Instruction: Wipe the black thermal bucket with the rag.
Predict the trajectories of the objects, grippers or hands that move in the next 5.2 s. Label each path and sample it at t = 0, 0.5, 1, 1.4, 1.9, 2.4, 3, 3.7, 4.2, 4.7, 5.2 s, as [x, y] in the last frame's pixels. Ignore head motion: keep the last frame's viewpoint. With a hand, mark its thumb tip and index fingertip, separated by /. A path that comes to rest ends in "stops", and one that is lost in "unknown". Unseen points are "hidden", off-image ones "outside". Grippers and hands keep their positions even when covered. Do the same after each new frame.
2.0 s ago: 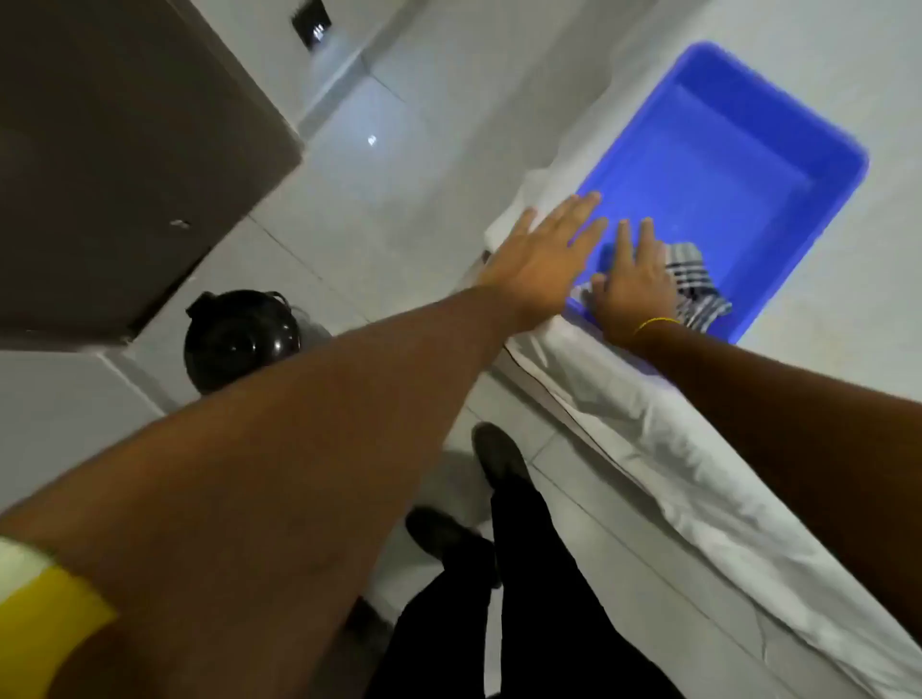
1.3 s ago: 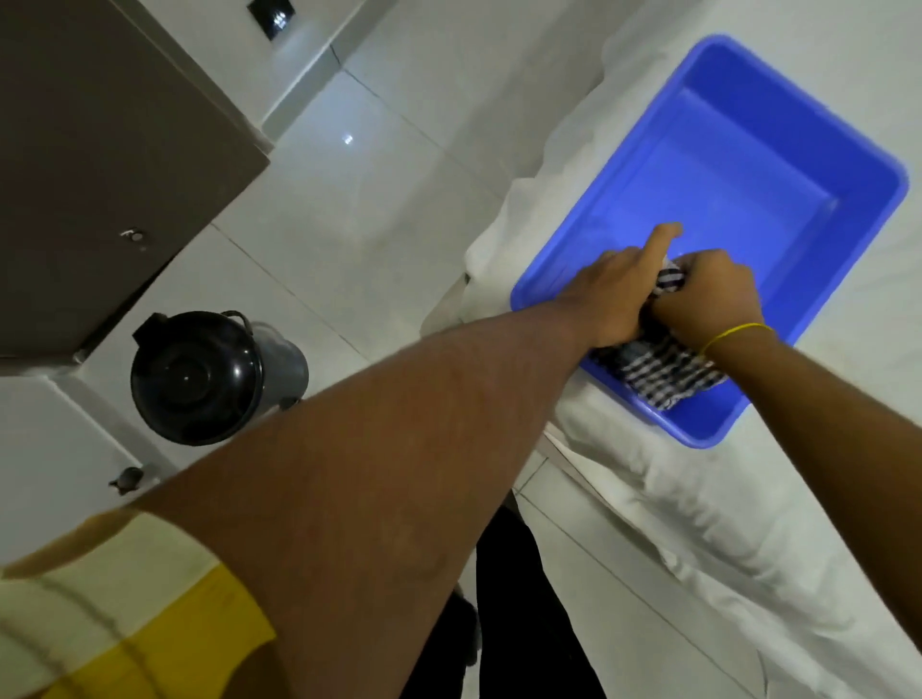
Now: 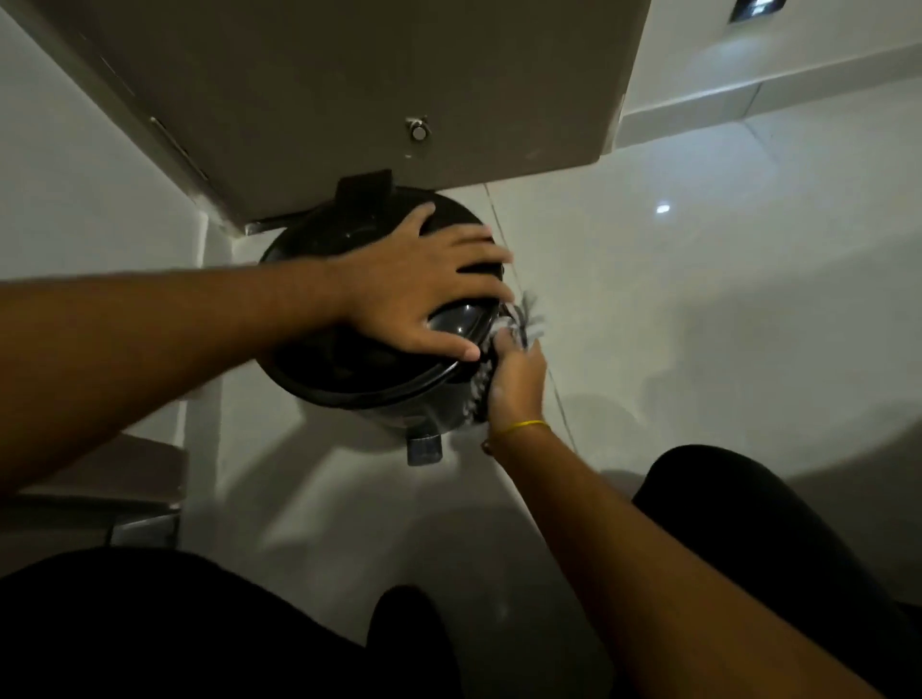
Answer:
black and white checkered rag: [507, 339] [497, 320] [453, 279] [461, 321] [473, 347] [469, 348] [449, 318] [456, 326] [455, 354] [435, 358] [356, 376]
black lidded bucket (pedal bin): [382, 314] [351, 311] [328, 339] [334, 368] [318, 380] [309, 393] [323, 384] [333, 395] [318, 463] [332, 486] [310, 502]
left hand: [479, 351]/[511, 294] [496, 309]/[470, 297] [409, 341]/[400, 328] [381, 436]/[379, 407] [352, 509]/[329, 490] [357, 522]/[328, 501] [366, 516]/[336, 494] [385, 553]/[394, 516] [364, 301]/[293, 248] [401, 428]/[378, 405] [299, 478]/[307, 431]
right hand: [496, 333]/[499, 314] [475, 304]/[477, 287] [410, 311]/[421, 260] [427, 324]/[422, 321] [433, 354]/[436, 343] [439, 354]/[440, 349] [426, 324]/[424, 326] [437, 334]/[434, 343] [441, 361]/[433, 349] [417, 363]/[405, 370] [327, 399]/[322, 378]

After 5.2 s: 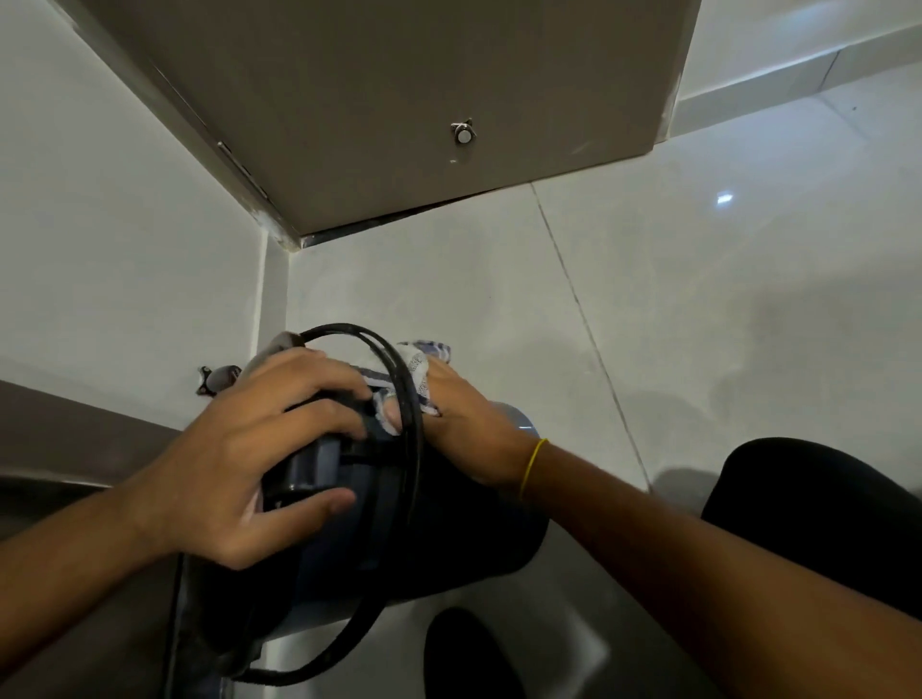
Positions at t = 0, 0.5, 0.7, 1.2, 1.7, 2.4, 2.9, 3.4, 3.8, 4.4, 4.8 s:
black and white checkered rag: [412, 375] [437, 375] [354, 369] [428, 384] [460, 398] [464, 402] [445, 341] [458, 364] [401, 366] [390, 353] [497, 367]
black lidded bucket (pedal bin): [367, 504] [384, 509] [381, 521] [386, 543] [394, 562] [449, 557] [399, 478] [387, 510] [371, 531] [383, 483] [396, 454]
left hand: [359, 477]/[365, 430] [394, 536]/[391, 491] [411, 556]/[407, 508] [369, 438]/[373, 410] [395, 571]/[391, 494] [401, 655]/[395, 584] [370, 601]/[381, 548] [386, 352]/[387, 352] [379, 403]/[369, 390] [371, 507]/[362, 456] [379, 491]/[364, 450]
right hand: [383, 400]/[377, 379] [414, 378]/[407, 386] [331, 381]/[326, 385] [416, 383]/[407, 408] [431, 406]/[426, 431] [447, 413]/[441, 437] [431, 351]/[415, 327] [456, 372]/[434, 351] [386, 379]/[378, 394] [379, 401]/[359, 357] [459, 389]/[467, 346]

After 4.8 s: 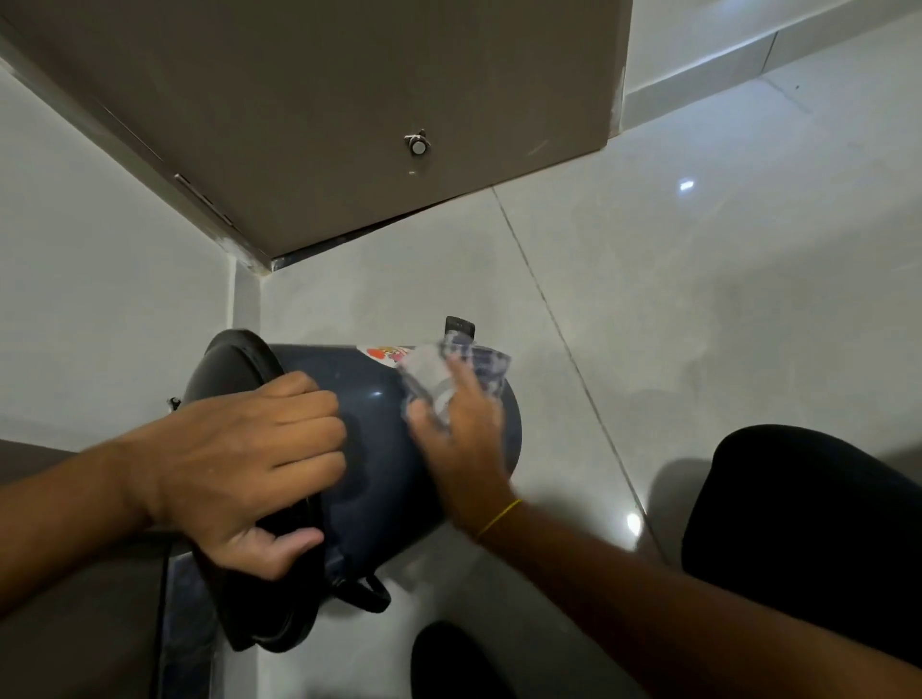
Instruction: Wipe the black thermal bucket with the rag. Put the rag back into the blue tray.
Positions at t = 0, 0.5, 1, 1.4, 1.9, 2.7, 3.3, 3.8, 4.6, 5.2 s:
black and white checkered rag: [451, 372] [420, 352] [450, 354] [414, 370] [423, 364] [481, 367] [496, 202] [464, 148] [381, 118] outside
black lidded bucket (pedal bin): [346, 468] [345, 484] [369, 476] [355, 528] [363, 521] [396, 538] [407, 406] [407, 383] [419, 391] [419, 391]
left hand: [328, 507]/[313, 467] [342, 586]/[329, 539] [403, 619]/[375, 606] [294, 411]/[265, 431] [311, 392]/[282, 412] [439, 435]/[378, 439] [396, 232]/[375, 259] [408, 216]/[382, 243] [344, 109]/[347, 65] outside
right hand: [412, 398]/[421, 353] [394, 382]/[404, 390] [426, 362]/[416, 350] [394, 394]/[409, 414] [415, 377]/[422, 391] [462, 365]/[479, 383] [478, 162]/[483, 165] [457, 96]/[437, 61] [419, 97]/[360, 27] unknown

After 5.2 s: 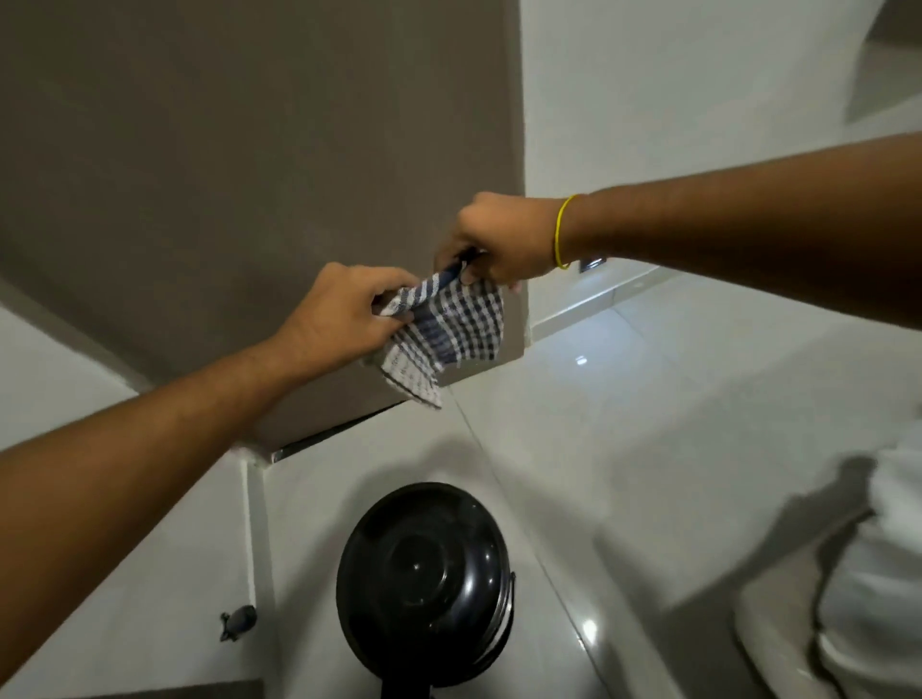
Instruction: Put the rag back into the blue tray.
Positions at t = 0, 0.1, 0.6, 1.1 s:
black and white checkered rag: [442, 329] [476, 246] outside outside
left hand: [406, 318]/[422, 288] [433, 238]/[449, 225] outside outside
right hand: [481, 277]/[455, 282] [532, 192]/[497, 199] outside outside

